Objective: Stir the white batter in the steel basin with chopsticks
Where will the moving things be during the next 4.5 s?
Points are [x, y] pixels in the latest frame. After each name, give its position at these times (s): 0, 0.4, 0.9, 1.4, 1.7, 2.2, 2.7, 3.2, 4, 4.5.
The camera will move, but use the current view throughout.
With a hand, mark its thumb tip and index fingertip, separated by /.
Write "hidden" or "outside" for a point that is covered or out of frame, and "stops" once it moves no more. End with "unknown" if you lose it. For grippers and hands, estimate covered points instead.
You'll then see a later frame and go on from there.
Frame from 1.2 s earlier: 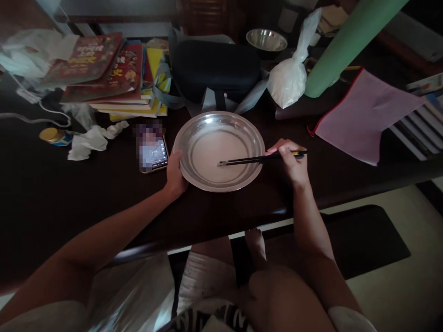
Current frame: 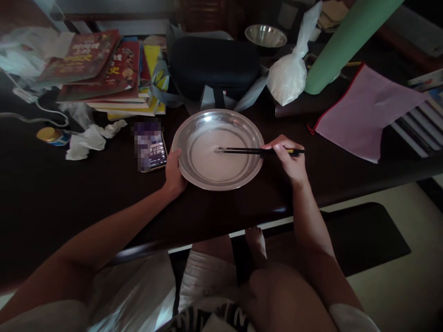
pair of black chopsticks: [260, 151] [266, 153] [259, 155] [267, 153] [264, 151] [258, 156] [266, 152] [260, 155] [257, 153] [267, 144]
right hand: [275, 145]/[265, 151] [278, 142]/[268, 150] [274, 145]/[265, 153] [280, 142]/[269, 150] [278, 144]/[268, 150] [273, 147]/[265, 155] [278, 142]/[268, 150] [270, 145]/[262, 154] [274, 134]/[271, 142] [285, 126]/[278, 132]

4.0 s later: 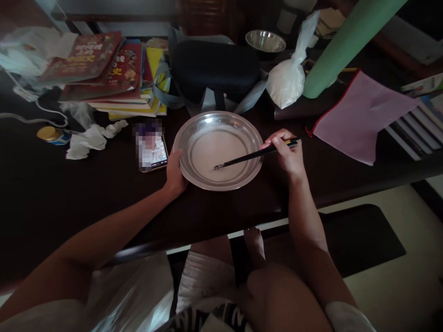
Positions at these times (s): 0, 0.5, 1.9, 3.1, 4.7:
pair of black chopsticks: [257, 154] [266, 145] [256, 145] [265, 148] [256, 146]
right hand: [273, 136]/[270, 143] [284, 129]/[277, 134] [281, 131]/[277, 137] [287, 128]/[278, 139] [279, 133]/[274, 142]

